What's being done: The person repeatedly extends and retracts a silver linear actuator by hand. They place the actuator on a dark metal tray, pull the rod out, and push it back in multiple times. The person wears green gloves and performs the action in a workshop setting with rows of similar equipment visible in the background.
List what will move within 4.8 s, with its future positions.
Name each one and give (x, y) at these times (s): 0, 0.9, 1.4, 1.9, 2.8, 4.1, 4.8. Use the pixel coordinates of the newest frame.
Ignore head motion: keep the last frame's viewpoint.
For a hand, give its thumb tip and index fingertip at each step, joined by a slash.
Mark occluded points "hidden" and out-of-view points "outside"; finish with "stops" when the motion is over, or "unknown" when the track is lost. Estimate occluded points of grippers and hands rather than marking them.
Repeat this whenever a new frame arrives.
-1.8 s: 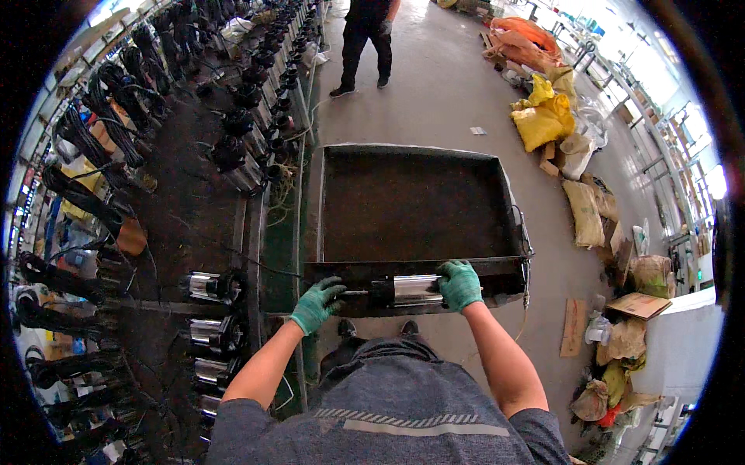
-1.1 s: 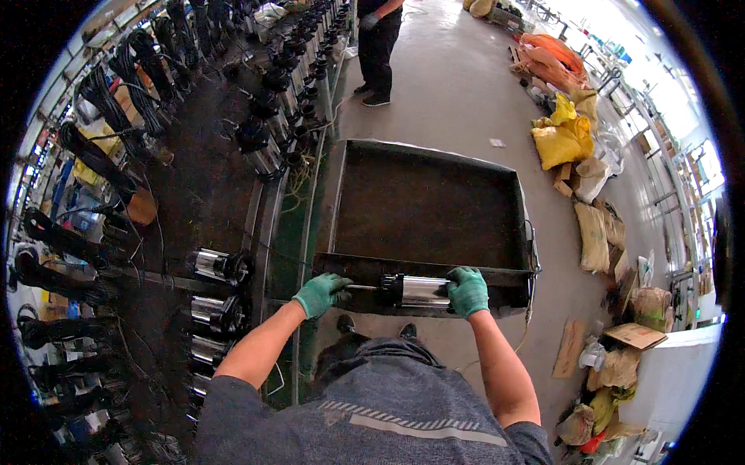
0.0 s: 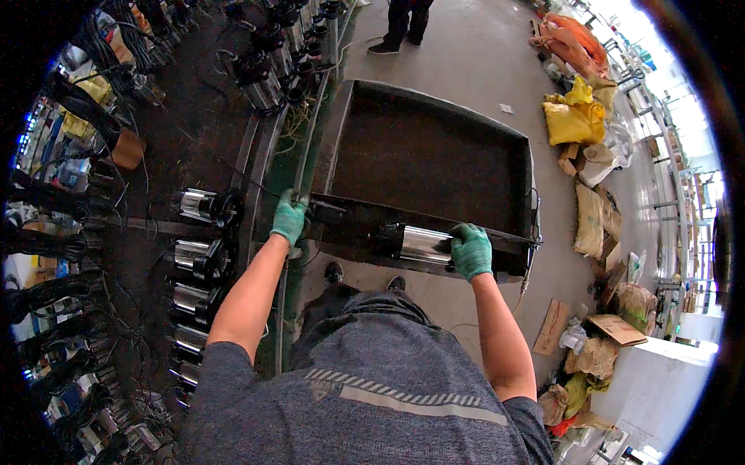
silver and black actuator: (419, 243) (425, 245) (422, 243) (419, 242) (416, 241) (510, 264) (533, 260)
left hand: (304, 198)/(299, 194) (389, 258)/(398, 223) (391, 257)/(398, 224) (388, 257)/(395, 221) (386, 257)/(392, 222) (415, 225)/(403, 222) (469, 238)/(463, 228)
right hand: (454, 238)/(455, 232) (492, 232)/(495, 234) (469, 237)/(459, 254) (462, 267)/(456, 259) (468, 261)/(460, 251) (527, 264)/(523, 261) (500, 270)/(501, 266)

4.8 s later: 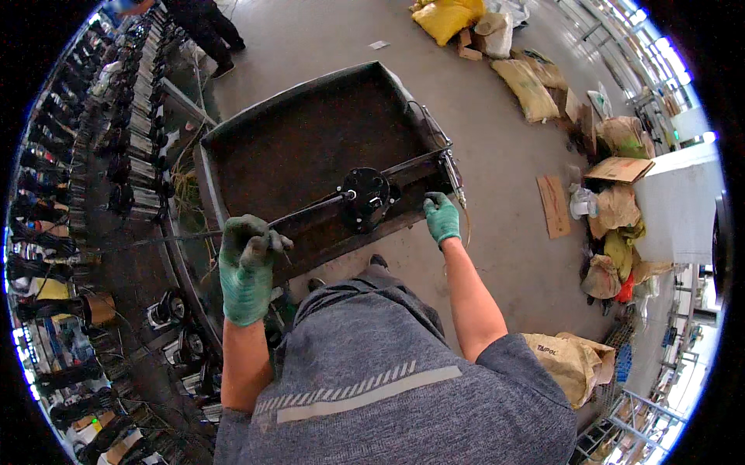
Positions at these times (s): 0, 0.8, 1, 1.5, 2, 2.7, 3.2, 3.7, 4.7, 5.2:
silver and black actuator: (365, 198) (306, 242) (293, 244) (365, 207) (332, 221) (146, 280) stops
left hand: (257, 240)/(259, 230) (195, 282)/(197, 285) (196, 278)/(199, 280) (228, 235)/(232, 234) (179, 253)/(189, 251) (99, 286)/(102, 289) (131, 286)/(127, 291) (222, 295)/(218, 294) (224, 265)/(221, 264) (235, 216)/(237, 231)
right hand: (427, 201)/(428, 196) (352, 215)/(361, 200) (336, 220)/(344, 206) (398, 202)/(398, 193) (404, 209)/(392, 192) (164, 244)/(177, 235) (154, 253)/(162, 245) (326, 170)/(332, 169) (363, 162)/(364, 163) (387, 151)/(390, 155)

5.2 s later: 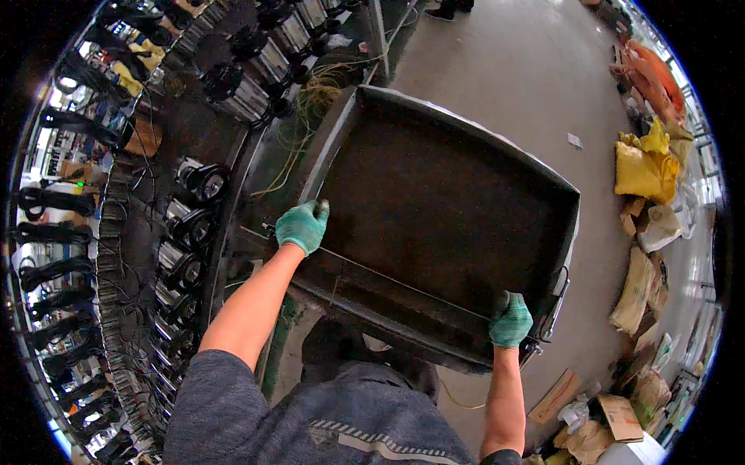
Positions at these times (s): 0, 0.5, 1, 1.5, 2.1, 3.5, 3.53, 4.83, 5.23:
silver and black actuator: (239, 95) (239, 95) (239, 95) (239, 95) (239, 95) hidden hidden (356, 107) (442, 113)
dark metal tray cart: (433, 221) (439, 198) (448, 147) (453, 114) (461, 96) (468, 95) stops
left hand: (326, 203)/(316, 213) (334, 154)/(320, 164) (355, 99)/(338, 108) (372, 64)/(356, 70) (389, 52)/(375, 60) (393, 49)/(383, 53) (391, 46)/(382, 48) (271, 18)/(289, 40) (359, 68)/(375, 82)
right hand: (507, 293)/(505, 297) (512, 254)/(510, 258) (530, 180)/(531, 184) (539, 127)/(543, 133) (548, 113)/(551, 120) (534, 111)/(539, 121) (535, 109)/(538, 117) (425, 110)/(423, 100) (488, 105)/(485, 98)

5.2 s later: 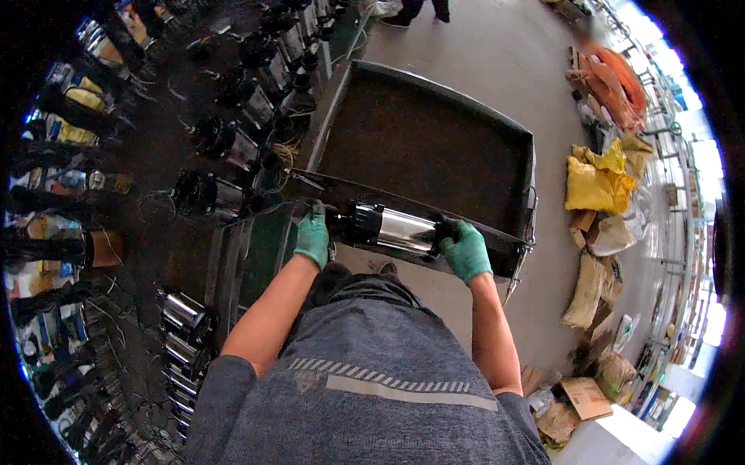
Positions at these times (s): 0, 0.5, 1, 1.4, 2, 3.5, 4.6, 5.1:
silver and black actuator: (398, 230) (396, 228) (373, 224) (362, 217) stops
dark metal sleeve tool: hidden hidden hidden hidden (440, 250) (430, 245) stops
left hand: (314, 198)/(332, 207) (334, 215)/(326, 219) (356, 232)/(337, 209) (350, 229)/(334, 209) stops
right hand: (444, 239)/(442, 223) (433, 229)/(442, 219) (498, 283)/(505, 285) (500, 266)/(503, 264) (451, 256)/(449, 247) (441, 233)/(437, 234) (438, 231)/(434, 233) (441, 236)/(434, 239)

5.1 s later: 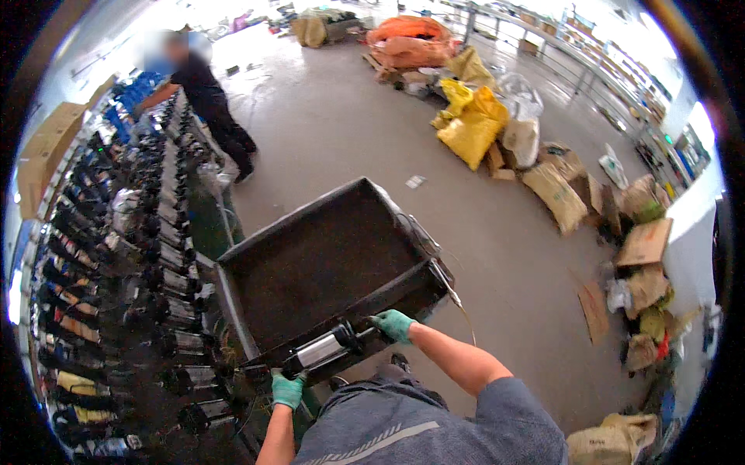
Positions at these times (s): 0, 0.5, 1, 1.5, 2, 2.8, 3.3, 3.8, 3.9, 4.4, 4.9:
pneumatic ratchet with air hose: (443, 282) (443, 282) (443, 282) (443, 282) (433, 276) (410, 333) (402, 335) (402, 332) (407, 331) (444, 278) (436, 280)
dark metal sleeve tool: (368, 334) (363, 333) (363, 329) (386, 314) hidden hidden hidden hidden hidden hidden hidden
left hand: (306, 373)/(287, 364) (302, 373)/(283, 366) (303, 370)/(282, 363) (298, 373)/(279, 366) (293, 370)/(277, 359) (302, 370)/(283, 367) (304, 369)/(284, 367) (304, 369)/(284, 365) (304, 369)/(284, 365) (304, 371)/(285, 367) (260, 370)/(248, 365)
right hand: (369, 321)/(370, 326) (369, 325)/(365, 321) (364, 316)/(366, 323) (385, 309)/(389, 308) (425, 280)/(438, 270) (396, 310)/(392, 315) (387, 308)/(384, 317) (386, 312)/(383, 315) (394, 310)/(390, 308) (436, 261)/(439, 260) (352, 301)/(355, 295)

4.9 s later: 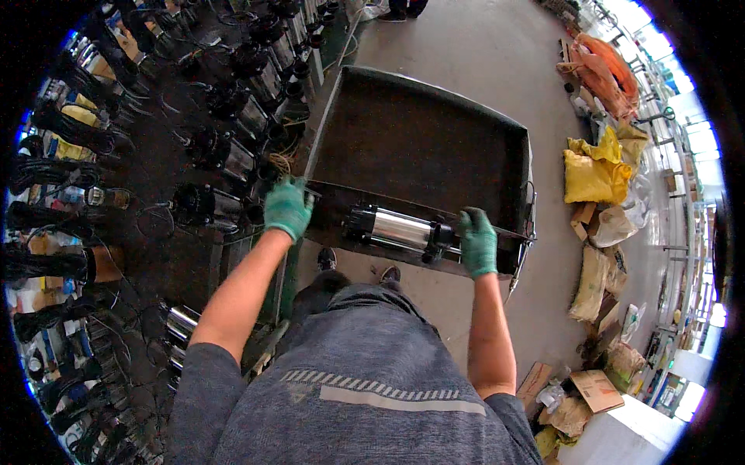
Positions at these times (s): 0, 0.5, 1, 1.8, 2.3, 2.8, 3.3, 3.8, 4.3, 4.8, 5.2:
T-handle socket wrench: (312, 192) (305, 192) (307, 200) (325, 212) stops
left hand: (309, 196)/(299, 182) (302, 188)/(291, 180) (297, 194)/(299, 196) (321, 218)/(325, 209) (323, 221)/(325, 212) (316, 215)/(319, 205) (317, 219)/(324, 211) (318, 219)/(317, 218) (322, 203)/(312, 208) (317, 217)/(317, 210) (314, 222)/(310, 203)
right hand: (463, 214)/(466, 211) (434, 214)/(438, 215) (435, 213)/(439, 213) (435, 212)/(440, 213) (436, 212)/(440, 215) (431, 212)/(437, 215) stops

